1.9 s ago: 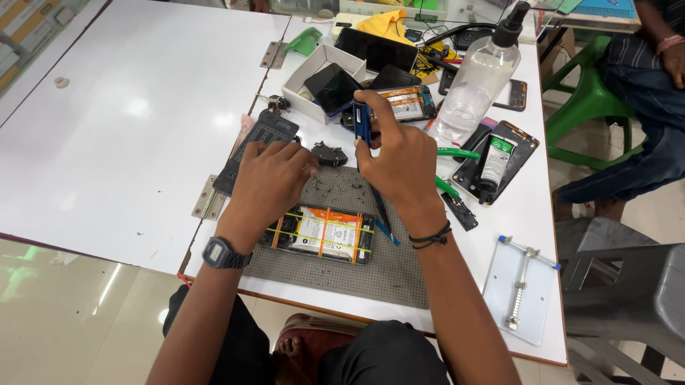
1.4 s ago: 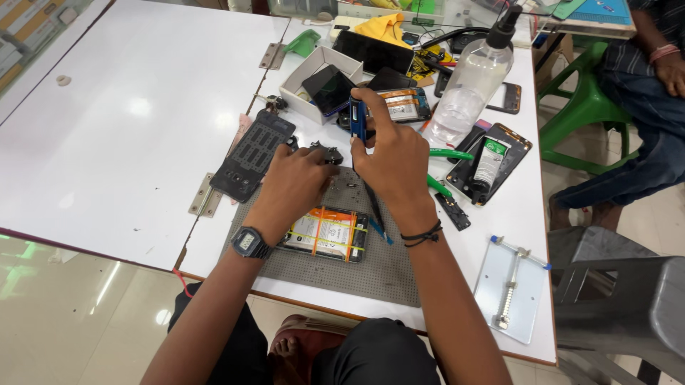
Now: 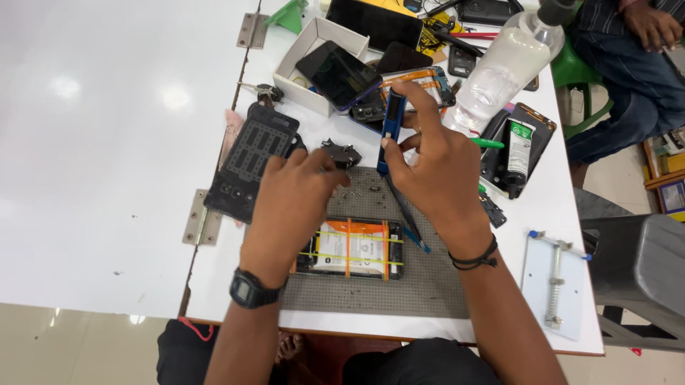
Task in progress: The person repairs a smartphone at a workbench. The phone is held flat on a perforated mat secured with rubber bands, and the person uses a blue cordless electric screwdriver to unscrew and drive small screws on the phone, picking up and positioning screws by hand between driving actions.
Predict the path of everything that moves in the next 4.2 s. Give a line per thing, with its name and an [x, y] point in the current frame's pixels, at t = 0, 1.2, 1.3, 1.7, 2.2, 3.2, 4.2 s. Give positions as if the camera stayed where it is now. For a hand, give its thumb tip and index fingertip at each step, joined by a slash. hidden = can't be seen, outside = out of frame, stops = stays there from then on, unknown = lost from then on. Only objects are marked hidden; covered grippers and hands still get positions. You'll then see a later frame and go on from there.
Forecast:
left hand: [326, 188]/[343, 185] [326, 193]/[343, 192] [325, 191]/[342, 192] [339, 193]/[342, 195] [328, 173]/[332, 173] [311, 189]/[334, 186] [311, 194]/[329, 185]
right hand: [387, 141]/[403, 83] [380, 144]/[390, 87] [380, 141]/[388, 85] [380, 149]/[385, 93] [375, 144]/[381, 87] stops

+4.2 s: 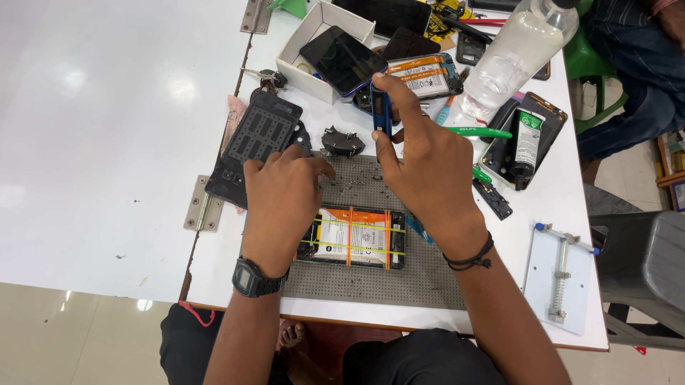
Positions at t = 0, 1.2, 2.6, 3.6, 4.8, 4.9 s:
left hand: [309, 184]/[328, 175] [312, 176]/[325, 171] [322, 168]/[321, 142] [341, 156]/[345, 144] [343, 145]/[339, 143] [341, 151]/[342, 149]

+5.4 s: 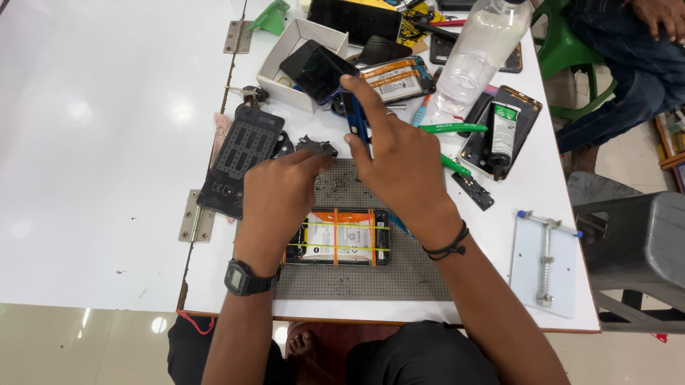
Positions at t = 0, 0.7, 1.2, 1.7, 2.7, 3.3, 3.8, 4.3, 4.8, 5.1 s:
left hand: [308, 170]/[332, 160] [324, 156]/[329, 154] [316, 156]/[316, 144] [327, 155]/[326, 147] [311, 144]/[307, 145] [312, 140]/[302, 160] [326, 157]/[302, 199] [311, 156]/[307, 172] [327, 172]/[323, 171] [323, 153]/[314, 179]

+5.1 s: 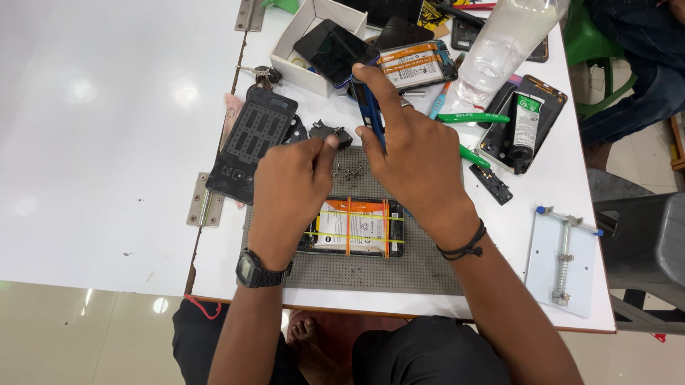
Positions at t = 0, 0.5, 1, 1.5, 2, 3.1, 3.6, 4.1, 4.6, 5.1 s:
blue cordless electric screwdriver: [369, 110] [367, 111] [368, 111] [371, 108] [374, 106] [382, 103] [374, 110] [368, 135] [371, 145] [377, 147]
left hand: [336, 140]/[324, 166] [326, 148]/[321, 170] [331, 152]/[337, 144] [333, 147]/[347, 129] [340, 144]/[331, 116] [353, 149]/[342, 138] [342, 133]/[337, 128] [337, 134]/[339, 140] [339, 145]/[345, 145] [333, 153]/[338, 148]
right hand: [358, 131]/[365, 64] [357, 132]/[364, 64] [358, 131]/[366, 64] [366, 130]/[372, 60] [364, 127]/[376, 60] [371, 118]/[386, 65] [365, 125]/[360, 73] [338, 151]/[341, 131] [341, 152]/[347, 138] [340, 157]/[342, 142]

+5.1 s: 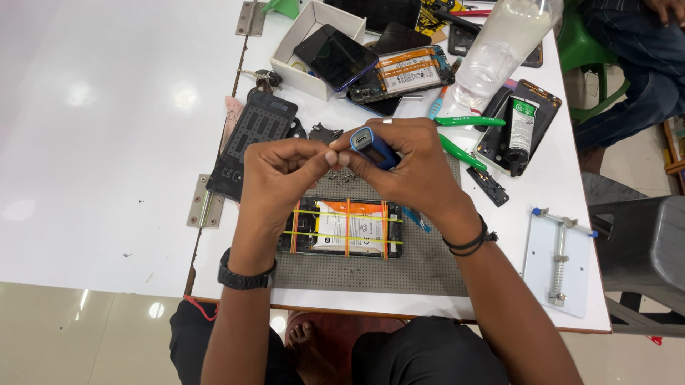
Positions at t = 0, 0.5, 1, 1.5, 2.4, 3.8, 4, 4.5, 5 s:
blue cordless electric screwdriver: [375, 149] [376, 148] [398, 131] [406, 130] [402, 134] [384, 129] [378, 127] [361, 148] [411, 104]
tiny metal screw: [337, 156] [344, 157] [352, 133] [360, 120] hidden hidden hidden hidden hidden
left hand: [332, 155]/[337, 150] [341, 160]/[342, 159] [335, 146]/[343, 136] [339, 147]/[338, 135] [338, 164]/[329, 155] [336, 146]/[330, 144] [333, 155]/[330, 153] [331, 172]/[324, 166] [329, 153]/[325, 150]
right hand: [338, 159]/[340, 144] [351, 161]/[351, 150] [359, 133]/[356, 131] [366, 123]/[361, 118] [366, 128]/[362, 127] [354, 141]/[353, 144] [357, 144]/[364, 147] [341, 158]/[358, 158] [374, 99]/[376, 110]

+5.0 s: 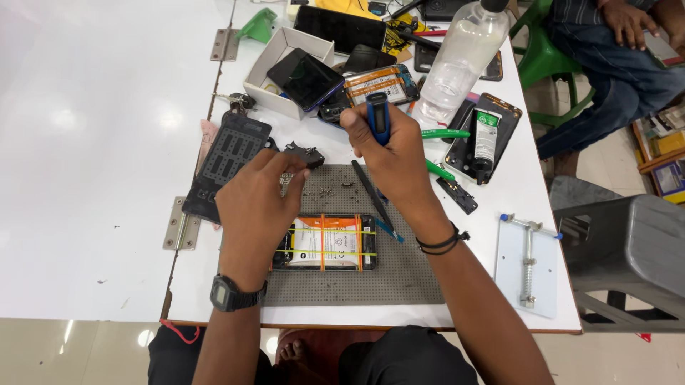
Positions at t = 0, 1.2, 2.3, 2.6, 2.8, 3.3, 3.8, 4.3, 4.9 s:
blue cordless electric screwdriver: [379, 121] [333, 123] [300, 158] [313, 164] [317, 165] [313, 173] [315, 173] [321, 174] [325, 168]
left hand: [304, 171]/[300, 168] [291, 147]/[292, 144] [274, 155]/[274, 138] [287, 160]/[279, 134] [288, 165]/[283, 151] [288, 171]/[289, 154] [290, 172]/[288, 160] unknown
right hand: [343, 117]/[346, 127] [312, 123]/[333, 128] [296, 169]/[293, 142] [305, 174]/[290, 146] [310, 175]/[300, 156] [318, 176]/[306, 157] [316, 179]/[304, 164] [318, 179]/[307, 160] [320, 172]/[312, 155]

